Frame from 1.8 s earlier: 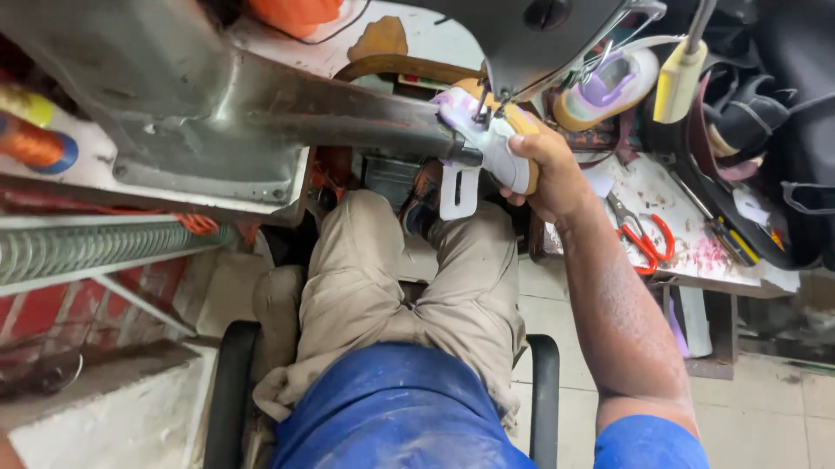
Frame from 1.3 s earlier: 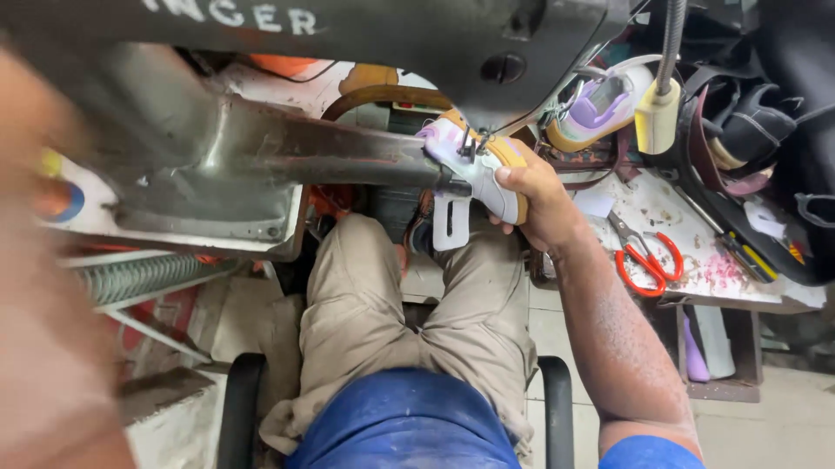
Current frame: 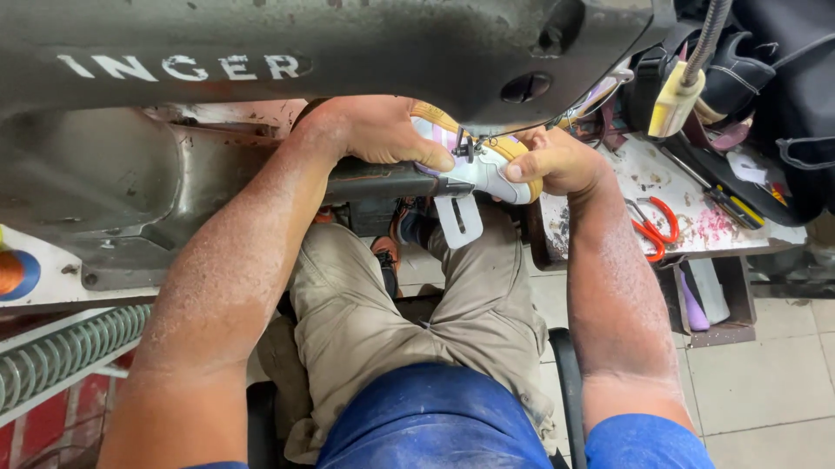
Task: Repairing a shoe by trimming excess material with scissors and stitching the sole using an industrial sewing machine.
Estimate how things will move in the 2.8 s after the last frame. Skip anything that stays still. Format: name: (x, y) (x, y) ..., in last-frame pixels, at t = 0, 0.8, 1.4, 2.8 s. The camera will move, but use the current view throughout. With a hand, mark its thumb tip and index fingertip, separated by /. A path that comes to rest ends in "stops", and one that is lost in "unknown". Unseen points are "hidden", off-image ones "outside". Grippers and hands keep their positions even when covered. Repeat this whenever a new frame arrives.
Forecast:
left hand: (448, 168)/(454, 146) (434, 181)/(425, 165) (438, 189)/(425, 169) (449, 183)/(444, 136)
right hand: (511, 178)/(482, 161) (503, 171)/(476, 136) (503, 169)/(482, 140) (495, 173)/(488, 167)

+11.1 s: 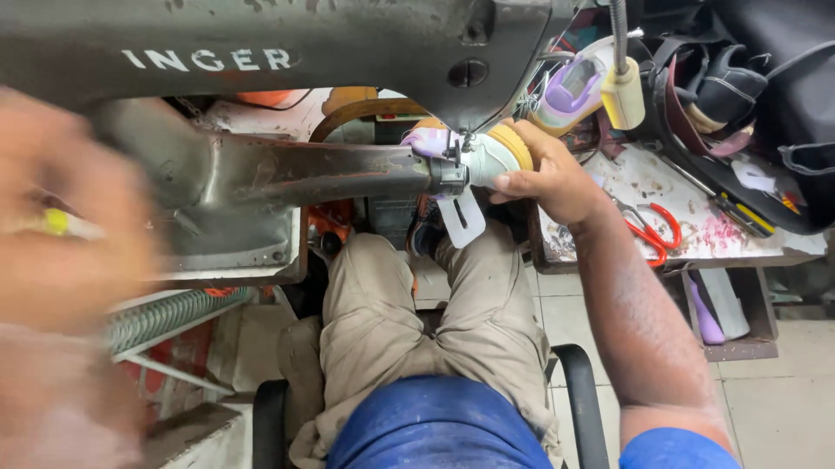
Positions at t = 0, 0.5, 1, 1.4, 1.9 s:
small white and purple sneaker with tan sole: (480, 155) (484, 159) (480, 173) (484, 162) (487, 160)
left hand: (121, 231)/(115, 208) (431, 129)/(412, 123) (451, 142)/(433, 169) (446, 131)/(442, 148) (443, 144)/(426, 156)
right hand: (493, 187)/(485, 145) (496, 168)/(481, 158) (530, 179)/(508, 152) (499, 190)/(497, 137) (515, 179)/(496, 139)

